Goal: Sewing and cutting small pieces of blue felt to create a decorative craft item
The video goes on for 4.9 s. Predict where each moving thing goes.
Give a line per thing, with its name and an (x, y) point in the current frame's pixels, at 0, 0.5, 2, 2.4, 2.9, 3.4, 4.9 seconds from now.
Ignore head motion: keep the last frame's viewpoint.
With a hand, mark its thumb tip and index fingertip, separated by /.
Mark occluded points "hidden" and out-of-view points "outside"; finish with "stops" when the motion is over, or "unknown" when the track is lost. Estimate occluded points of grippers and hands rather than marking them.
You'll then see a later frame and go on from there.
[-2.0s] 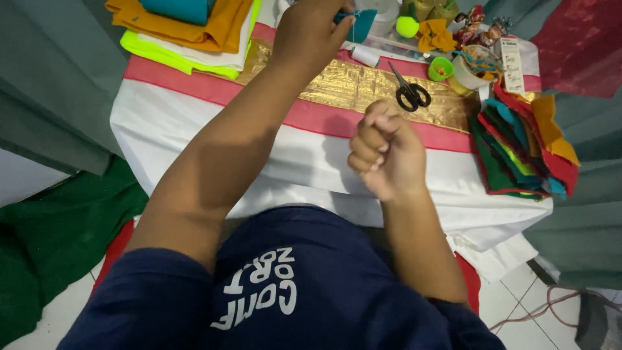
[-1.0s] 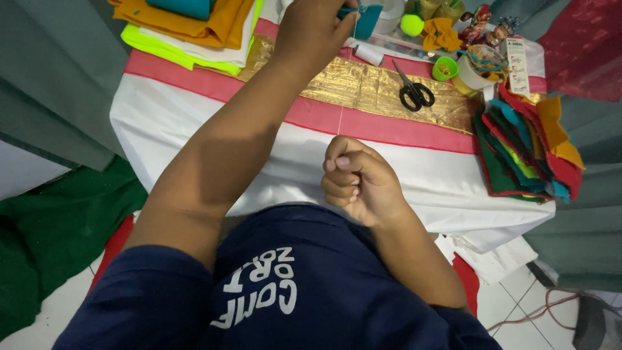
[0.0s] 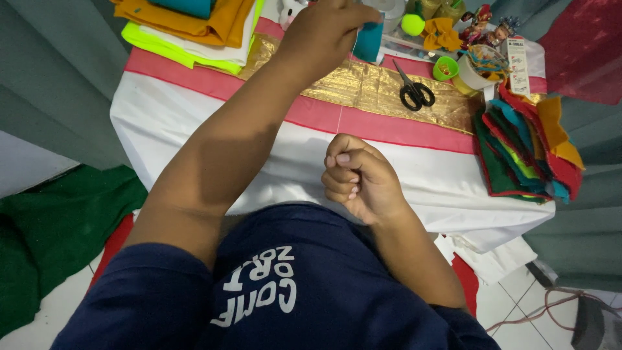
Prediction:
needle with white thread: (342, 103) (343, 103) (346, 105) (349, 107) (351, 115) (346, 119) (356, 122)
left hand: (354, 25)/(377, 19) (356, 31)/(359, 25) (358, 30)/(363, 19) (358, 25)/(361, 14) (361, 24)/(365, 15) (362, 34)/(359, 34) (359, 30)/(355, 23)
right hand: (338, 161)/(335, 164) (338, 162)/(335, 164) (335, 171)/(331, 174) (343, 183)/(338, 187) (352, 202)/(349, 210) (393, 170)/(385, 171) (364, 226)/(355, 224)

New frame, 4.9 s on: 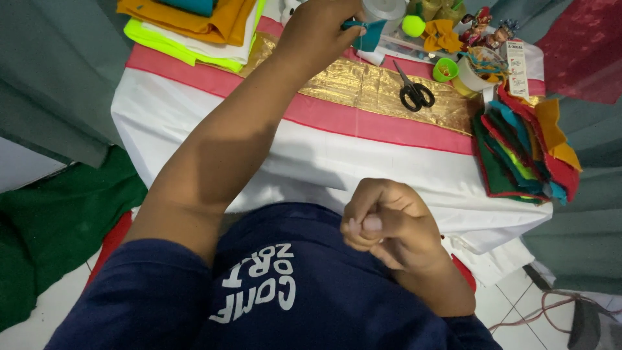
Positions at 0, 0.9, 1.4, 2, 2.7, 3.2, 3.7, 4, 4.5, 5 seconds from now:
small teal felt piece: (366, 33) (367, 39) (367, 31) (363, 17) (351, 46) (351, 51) (351, 52) (351, 53) (355, 47) (363, 37)
needle with white thread: (357, 122) (348, 123) (419, 44) (427, 74) (361, 36) (364, 41) (362, 43) (362, 43) (364, 41) (367, 37)
left hand: (360, 31)/(356, 24) (357, 37)/(358, 28) (357, 32)/(360, 22) (351, 14)/(354, 9) (350, 33)/(352, 31) (351, 37)/(351, 36) (350, 38)/(351, 38) (350, 38)/(351, 38) (354, 39)/(351, 37) (357, 37)/(355, 36)
right hand: (364, 225)/(355, 223) (338, 238)/(328, 243) outside (522, 15)/(523, 7) (368, 47)/(370, 41) (370, 48)/(371, 45) stops

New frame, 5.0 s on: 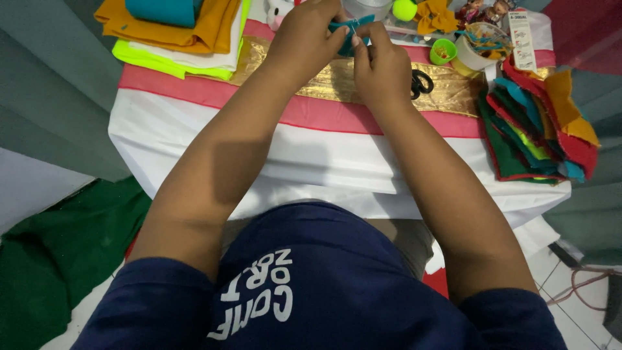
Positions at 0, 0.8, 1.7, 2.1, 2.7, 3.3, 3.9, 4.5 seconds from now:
small teal felt piece: (350, 30) (349, 32) (349, 33) (349, 35) (356, 36) (352, 28) (352, 29) (364, 51)
needle with white thread: (354, 30) (353, 30) (352, 32) (352, 33) (355, 35) (350, 34) (356, 28) (381, 18)
left hand: (343, 31)/(341, 31) (340, 32)/(340, 31) (342, 33)/(338, 33) (340, 36)/(338, 33) (341, 40)/(342, 38) (341, 29)/(340, 24) (344, 31)/(348, 27) (352, 48)/(354, 41)
right hand: (358, 40)/(359, 40) (357, 41)/(358, 43) (357, 42)/(356, 44) (357, 42)/(356, 45) (359, 43)/(360, 49) (352, 46)/(352, 36) (358, 34)/(361, 38) (395, 11)/(393, 12)

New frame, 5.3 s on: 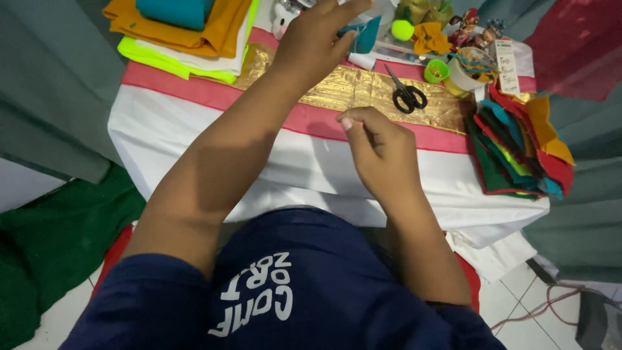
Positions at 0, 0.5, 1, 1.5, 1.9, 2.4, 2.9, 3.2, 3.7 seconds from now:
needle with white thread: (350, 89) (343, 103) (349, 104) (349, 109) (349, 111) (345, 120) (329, 129) (347, 100) (387, 29)
left hand: (348, 34)/(367, 5) (346, 39)/(361, 27) (345, 39)/(361, 24) (347, 39)/(360, 28) (346, 39)/(358, 22) (346, 39)/(351, 36) (344, 36)/(345, 35) (342, 40)/(347, 35) (336, 30)/(346, 21)
right hand: (348, 121)/(340, 123) (339, 152)/(333, 155) (347, 162)/(341, 166) (347, 171)/(339, 173) (345, 177)/(338, 178) (343, 191)/(337, 184) (324, 203)/(315, 193) (370, 158)/(362, 150) (416, 8)/(400, 6)

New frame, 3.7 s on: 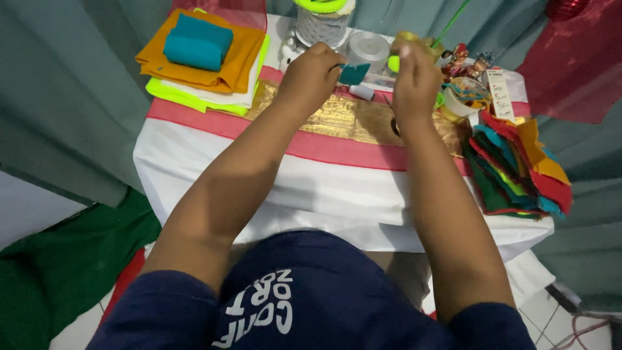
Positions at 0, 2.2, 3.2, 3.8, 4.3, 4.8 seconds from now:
needle with white thread: (381, 70) (364, 81) (354, 74) (346, 89) (347, 94) (343, 101)
right hand: (404, 52)/(391, 50) (360, 91)/(366, 80) (361, 80)/(354, 81) (348, 94)/(350, 92) (361, 107)/(351, 110) (356, 122)/(351, 125)

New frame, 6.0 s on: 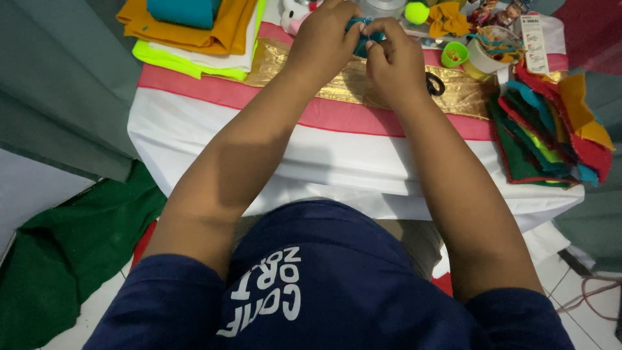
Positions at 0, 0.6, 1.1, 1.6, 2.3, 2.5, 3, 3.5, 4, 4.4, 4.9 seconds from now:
small teal felt piece: (363, 35) (362, 35) (360, 35) (364, 29) (364, 39) (361, 38) (364, 22) (369, 24) (374, 47) (369, 40) (369, 45)
needle with white thread: (366, 35) (366, 34) (365, 34) (364, 31) (366, 39) (363, 38) (359, 30) (365, 26) (388, 21) (424, 57) (430, 99)
left hand: (353, 26)/(356, 24) (355, 22)/(361, 21) (357, 25)/(359, 30) (355, 31)/(351, 28) (353, 41)/(356, 34) (350, 39)/(355, 30) (347, 30)/(354, 23) (351, 29)/(360, 21) (355, 45)/(364, 37) (356, 38)/(358, 31) (356, 36)/(373, 20)
right hand: (373, 45)/(366, 37) (375, 45)/(367, 34) (372, 45)/(367, 37) (365, 40)/(366, 47) (369, 43)/(371, 47) (369, 44)/(367, 46) (359, 40)/(360, 35) (365, 32)/(381, 17) (394, 15)/(395, 14) (553, 94)/(549, 87) (618, 189)/(618, 180)

